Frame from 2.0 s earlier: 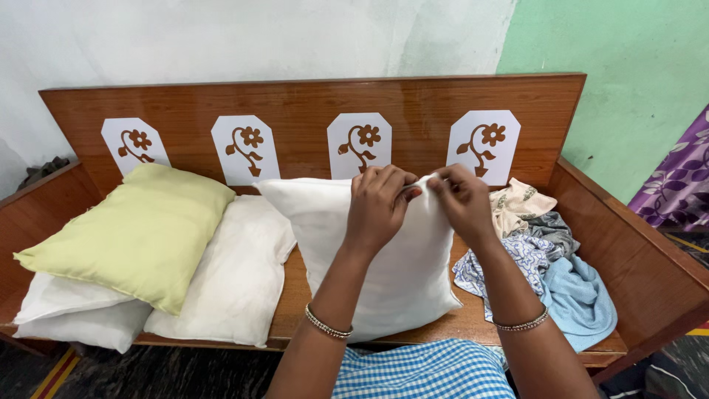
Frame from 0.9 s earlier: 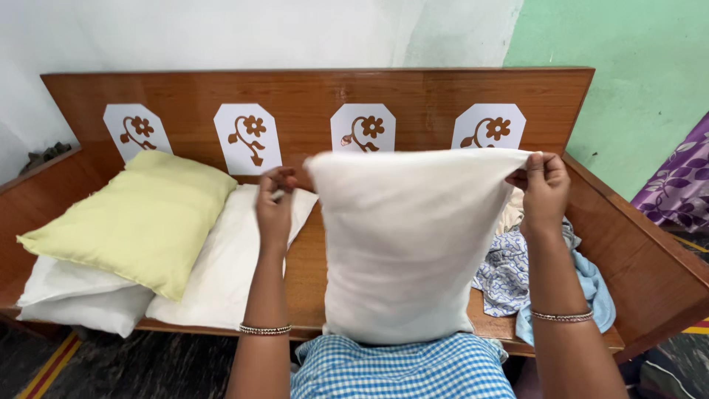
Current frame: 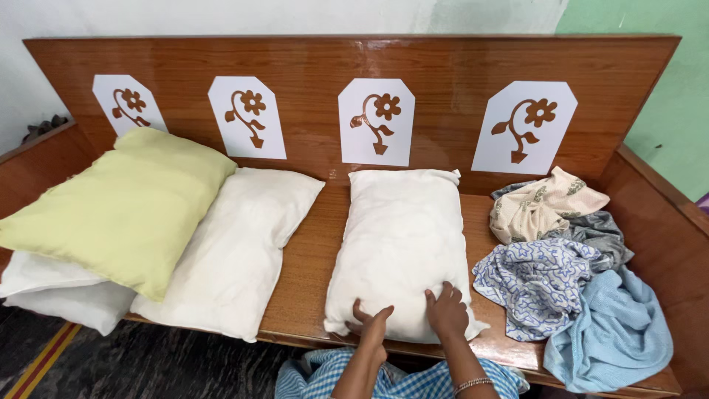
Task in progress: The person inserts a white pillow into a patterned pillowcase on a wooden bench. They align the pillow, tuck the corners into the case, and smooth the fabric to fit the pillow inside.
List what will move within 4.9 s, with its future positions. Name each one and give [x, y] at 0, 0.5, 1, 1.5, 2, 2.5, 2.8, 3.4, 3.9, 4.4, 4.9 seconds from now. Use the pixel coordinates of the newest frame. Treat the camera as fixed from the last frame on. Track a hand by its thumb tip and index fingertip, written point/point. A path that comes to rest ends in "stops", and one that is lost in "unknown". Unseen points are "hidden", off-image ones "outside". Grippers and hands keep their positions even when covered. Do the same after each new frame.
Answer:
white pillow: [401, 250] [402, 255] [385, 255] [404, 276] [409, 287] [400, 287] [404, 289] [405, 291] [406, 290] [408, 285] [400, 282]
left hand: [391, 301]/[350, 300] [333, 256]/[329, 224] [407, 287]/[416, 276] [406, 243]/[396, 218] [399, 270]/[385, 253] [371, 293]/[345, 260] [377, 303]/[345, 264] [378, 300]/[347, 262] [378, 298]/[348, 260] [379, 297]/[347, 260] [378, 291]/[345, 256]
right hand: [427, 293]/[446, 284] [418, 286]/[411, 298] [456, 276]/[449, 278] [442, 281]/[449, 268] [450, 278]/[457, 265] [426, 283]/[435, 264] [430, 253]/[446, 232] [380, 267]/[387, 250] [420, 266]/[427, 250] [454, 268]/[466, 244] [448, 290]/[456, 272]

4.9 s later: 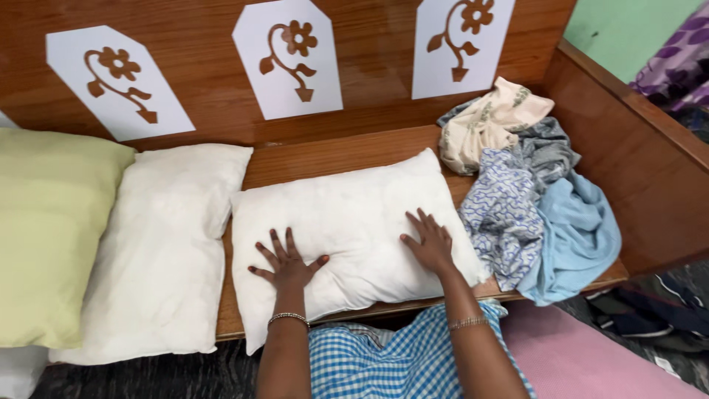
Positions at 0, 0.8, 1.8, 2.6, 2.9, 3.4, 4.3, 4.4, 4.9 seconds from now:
white pillow: [352, 242] [355, 227] [347, 231] [350, 227] [350, 228] [350, 238] [356, 239] [352, 246] [372, 245]
left hand: [331, 258]/[286, 229] [328, 240]/[294, 223] [428, 263]/[407, 229] [410, 161]/[392, 137] [430, 168]/[409, 147] [452, 189]/[438, 160] [352, 188]/[334, 173] [364, 214]/[339, 198] [375, 219]/[355, 201]
right hand: [402, 238]/[408, 216] [490, 237]/[491, 234] [448, 226]/[447, 220] [446, 228]/[448, 223] [446, 227]/[447, 221] [446, 225]/[449, 218] [442, 229]/[445, 222] [440, 230]/[442, 225] [377, 230]/[383, 208]

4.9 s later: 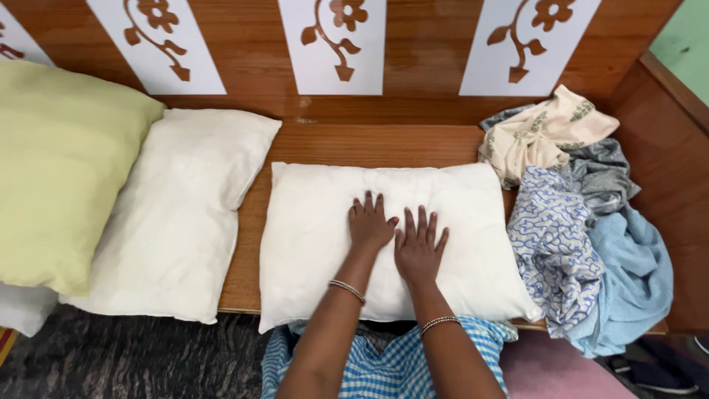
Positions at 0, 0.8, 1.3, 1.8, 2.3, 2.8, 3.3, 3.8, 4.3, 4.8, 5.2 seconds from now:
white pillow: [390, 244] [391, 242] [389, 251] [367, 201] [399, 205] [404, 242] [392, 151] [374, 232] [391, 247] stops
left hand: [397, 217]/[378, 194] [312, 243]/[293, 226] [274, 253]/[280, 260] [318, 240]/[299, 196] [354, 219]/[303, 168] [351, 189]/[299, 149] [245, 177]/[211, 166] [377, 263]/[371, 234] [381, 240]/[379, 237] [419, 228]/[400, 204] [466, 208]/[439, 176]
right hand: [399, 230]/[408, 207] [399, 228]/[406, 206] [402, 238]/[409, 217] [453, 253]/[448, 244] [451, 256]/[445, 247] [409, 273]/[408, 271] [505, 242]/[491, 238] [485, 251]/[492, 238] [525, 255]/[532, 240] [479, 238]/[477, 232] [488, 236]/[484, 230]

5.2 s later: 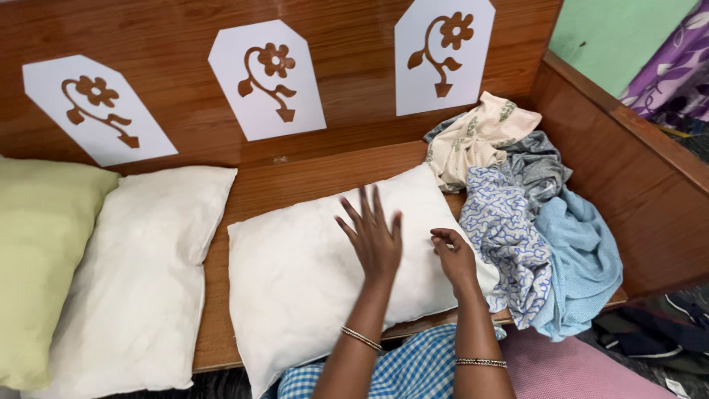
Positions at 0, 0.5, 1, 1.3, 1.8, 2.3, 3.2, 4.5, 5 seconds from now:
white pillow: [349, 268] [317, 257] [322, 262] [324, 252] [318, 255] [313, 254] [320, 258] [317, 250] [314, 254]
left hand: [405, 217]/[377, 192] [381, 239]/[363, 214] [423, 243]/[395, 218] [424, 285]/[401, 246] [419, 290]/[400, 259] [389, 262]/[379, 254] [401, 242]/[388, 240] [399, 253]/[395, 235] [391, 260]/[400, 243]
right hand: [435, 239]/[432, 235] [445, 249]/[444, 243] [441, 252]/[442, 247] [445, 251]/[443, 245] [444, 267]/[444, 256] [429, 266]/[433, 258] [429, 249]/[423, 247] [430, 255]/[432, 249] [415, 253]/[427, 247]

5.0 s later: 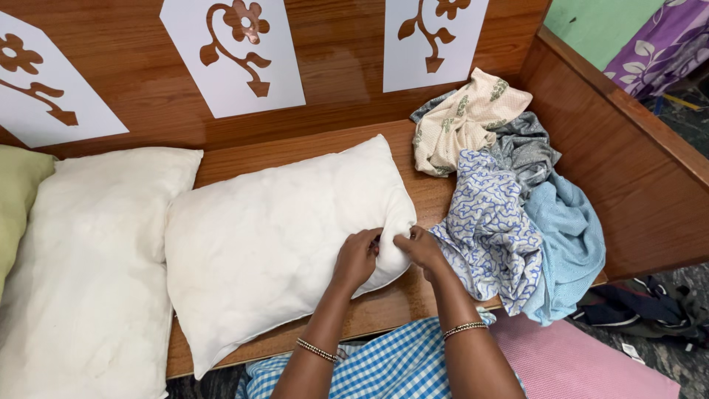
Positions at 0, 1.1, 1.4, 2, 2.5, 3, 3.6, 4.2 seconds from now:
white pillow: [288, 244] [287, 241] [288, 238] [293, 236] [298, 230] [320, 225] [320, 226] [316, 234]
left hand: [373, 248]/[383, 230] [385, 245]/[380, 231] [384, 249]/[382, 231] [378, 243]/[377, 230] [371, 238]/[375, 227] [369, 245]/[366, 226] [286, 242]/[275, 224] [261, 256]/[247, 238]
right hand: [396, 238]/[408, 231] [403, 239]/[419, 223] [397, 239]/[418, 225] [421, 225]/[429, 219] [394, 242]/[412, 216] [436, 222]/[425, 211] [339, 230]/[349, 199] [269, 205]/[276, 173]

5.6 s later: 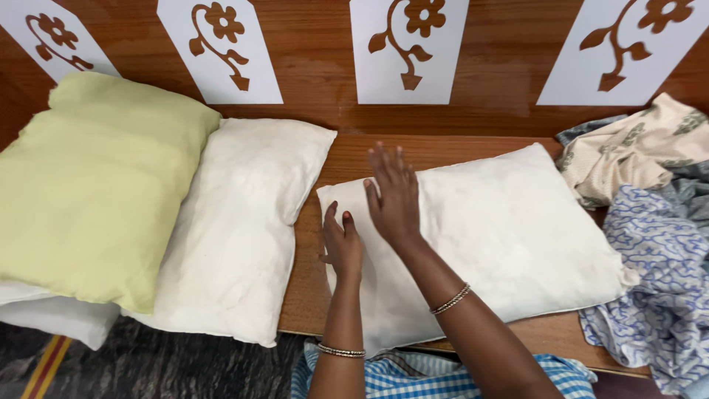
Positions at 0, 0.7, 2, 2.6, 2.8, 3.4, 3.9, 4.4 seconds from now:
white pillow: [465, 244] [461, 250] [463, 240] [460, 232] [462, 233] [456, 223] [442, 212] [445, 201]
left hand: [348, 213]/[335, 203] [378, 238]/[351, 223] [372, 218]/[361, 214] [399, 233]/[379, 221] [426, 259]/[408, 234] [429, 280]/[441, 232] [451, 270]/[446, 240] [376, 251]/[364, 238]
right hand: [366, 188]/[371, 159] [438, 203]/[439, 186] [370, 286]/[373, 248] [499, 249]/[525, 223] [496, 261]/[529, 243] [554, 248]/[551, 238] [595, 266]/[603, 259] [562, 259]/[559, 254]

